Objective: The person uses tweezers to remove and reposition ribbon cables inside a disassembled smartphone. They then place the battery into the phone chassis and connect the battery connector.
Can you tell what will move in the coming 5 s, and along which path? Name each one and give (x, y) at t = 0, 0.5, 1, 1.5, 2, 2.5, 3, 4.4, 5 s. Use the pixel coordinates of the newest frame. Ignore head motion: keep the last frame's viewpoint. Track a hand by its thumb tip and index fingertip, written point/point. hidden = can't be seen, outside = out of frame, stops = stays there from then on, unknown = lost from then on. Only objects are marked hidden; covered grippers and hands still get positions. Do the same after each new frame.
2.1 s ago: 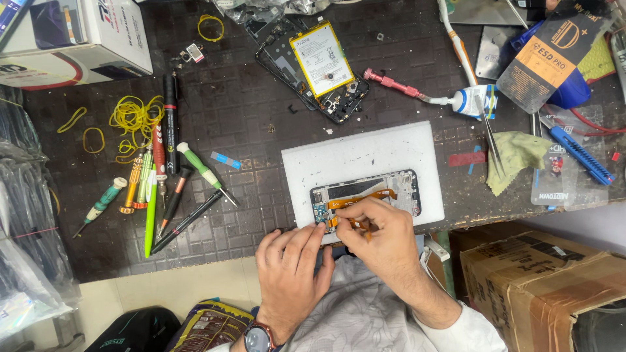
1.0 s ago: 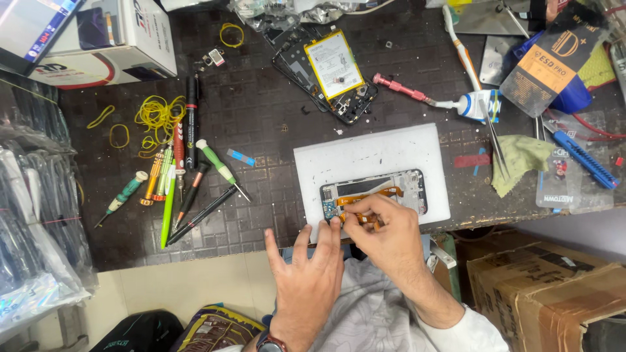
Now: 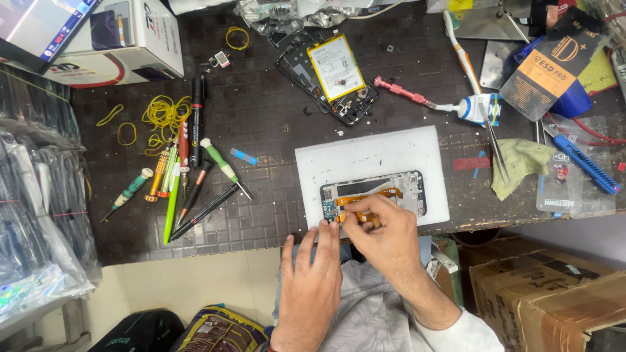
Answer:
left hand: (337, 266)/(331, 224) (335, 262)/(331, 222) (333, 264)/(332, 223) (344, 270)/(331, 226) (350, 263)/(333, 224) (353, 262)/(333, 217) (348, 255)/(332, 218) (354, 258)/(336, 217) (352, 252)/(335, 217)
right hand: (349, 214)/(350, 207) (349, 215)/(350, 207) (351, 214)/(352, 207) (351, 215)/(350, 206) (351, 216)/(350, 208) (352, 217)/(352, 209) (349, 214)/(350, 209) (361, 215)/(361, 208) (415, 213)/(415, 203)

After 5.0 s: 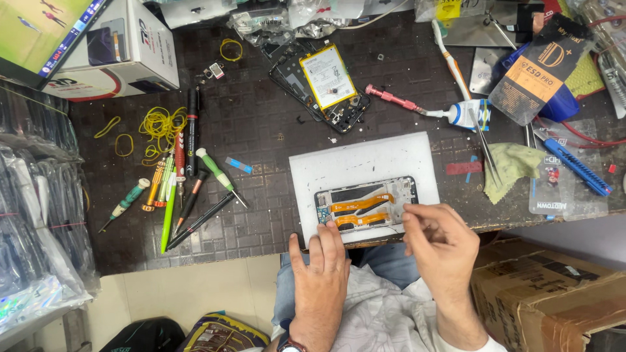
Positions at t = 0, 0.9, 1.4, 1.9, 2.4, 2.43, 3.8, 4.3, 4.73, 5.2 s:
left hand: (347, 257)/(328, 223) (349, 254)/(329, 223) (353, 255)/(332, 223) (353, 251)/(323, 208) (350, 250)/(326, 209) (350, 250)/(327, 209) (350, 253)/(325, 213) (348, 249)/(327, 209) (349, 251)/(326, 210) (361, 256)/(325, 212)
right hand: (405, 219)/(406, 209) (384, 234)/(380, 214) (395, 222)/(389, 205) (395, 220)/(389, 206) (385, 219)/(389, 193) (384, 218)/(388, 191) (390, 212)/(387, 187) (391, 212)/(388, 186) (390, 212)/(388, 187) (389, 217)/(389, 190)

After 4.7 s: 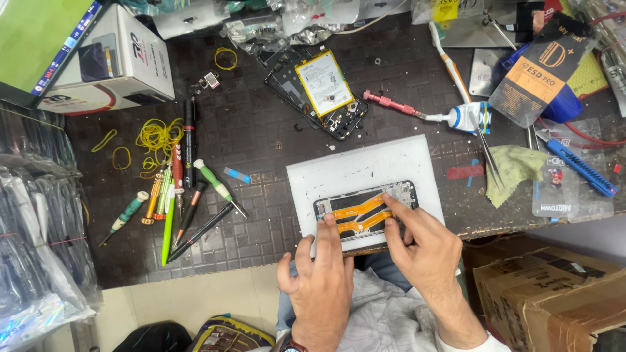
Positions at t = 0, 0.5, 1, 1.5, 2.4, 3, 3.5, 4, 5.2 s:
metal tweezers: (488, 152) (488, 152) (488, 152) (488, 152) (488, 152) (483, 143) (482, 153) (573, 223) (438, 243)
left hand: (350, 257)/(325, 217) (362, 261)/(324, 219) (361, 263)/(324, 221) (373, 260)/(375, 234) (369, 257)/(383, 231) (373, 262)/(386, 235) (373, 264)/(387, 237) (375, 264)/(368, 228) (370, 258)/(373, 233)
right hand: (390, 218)/(388, 192) (390, 223)/(389, 195) (412, 240)/(429, 227) (398, 243)/(407, 236) (446, 216)/(456, 209) (476, 178)/(492, 158) (489, 171)/(498, 174) (535, 207)/(539, 205) (406, 241)/(418, 233)

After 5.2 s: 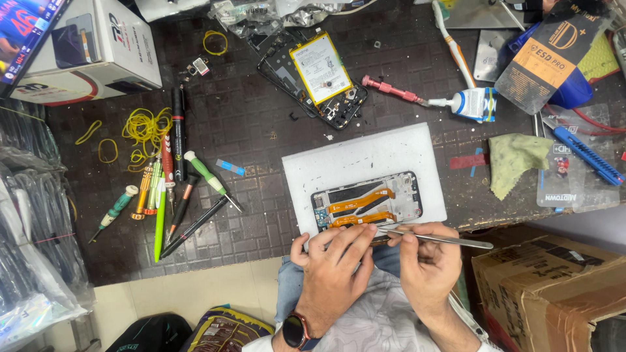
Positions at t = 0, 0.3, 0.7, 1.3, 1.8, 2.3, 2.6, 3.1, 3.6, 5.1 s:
metal tweezers: (438, 238) (432, 238) (439, 236) (446, 231) (472, 246) (424, 227) (424, 224) (446, 223) (470, 221) (445, 224)
left hand: (369, 253)/(372, 228) (370, 253)/(371, 227) (370, 253)/(371, 227) (371, 255)/(379, 230) (370, 252)/(386, 227) (368, 252)/(386, 227) (366, 249)/(385, 228) (353, 249)/(385, 223) (356, 245)/(389, 221) (371, 251)/(381, 220)
right hand: (406, 234)/(418, 227) (400, 235)/(413, 227) (405, 231)/(416, 226) (414, 226)/(425, 221) (442, 238)/(445, 238) (407, 225)/(411, 217) (409, 221)/(414, 213) (408, 222)/(414, 212) (451, 227)/(442, 221) (420, 225)/(431, 218)

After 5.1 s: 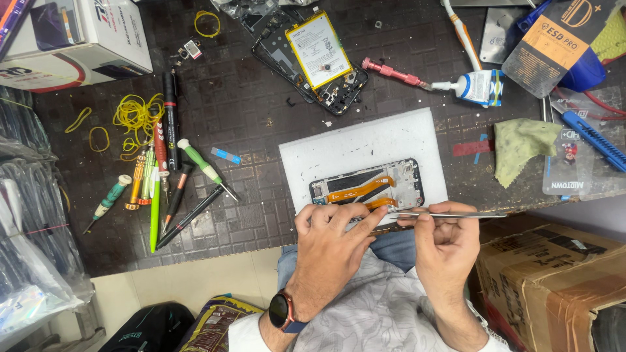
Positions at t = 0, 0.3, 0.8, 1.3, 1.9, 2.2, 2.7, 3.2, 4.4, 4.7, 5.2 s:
metal tweezers: (450, 214) (449, 215) (456, 215) (460, 211) (439, 206) (428, 204) (428, 194) (486, 216) (461, 210) (458, 206) (455, 208)
left hand: (372, 242)/(383, 210) (372, 242)/(383, 210) (372, 239)/(388, 215) (363, 235)/(391, 212) (364, 235)/(394, 213) (363, 233)/(394, 212) (365, 235)/(395, 208) (368, 232)/(394, 210) (375, 235)/(389, 207) stops
right hand: (423, 214)/(435, 208) (422, 213)/(435, 207) (429, 212)/(441, 205) (438, 210)/(450, 203) (445, 216)/(446, 207) (412, 209)/(420, 195) (410, 207)/(418, 198) (469, 215)/(461, 209) (436, 213)/(447, 203) (435, 209)/(448, 199) (429, 209)/(446, 200)

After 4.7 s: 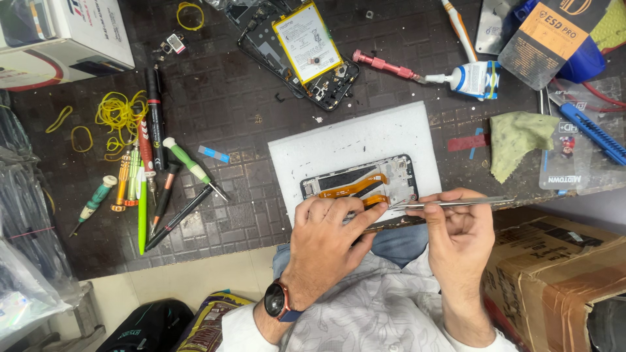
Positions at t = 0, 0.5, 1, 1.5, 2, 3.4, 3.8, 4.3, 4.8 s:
metal tweezers: (454, 202) (451, 204) (450, 211) (449, 209) (451, 208) (465, 213) (469, 204) (494, 125) (488, 135)
left hand: (370, 233)/(383, 206) (368, 232)/(382, 207) (369, 232)/(383, 206) (369, 233)/(382, 206) (370, 234)/(375, 202) (329, 229)/(317, 217) (308, 216)/(299, 205) (288, 211)/(273, 201) (301, 70)/(288, 42)
right hand: (431, 205)/(444, 195) (425, 205)/(441, 196) (422, 209)/(439, 203) (421, 208)/(439, 202) (421, 206)/(439, 201) (438, 208)/(454, 203) (452, 205)/(462, 179) (488, 152)/(500, 138) (482, 150)/(495, 134)

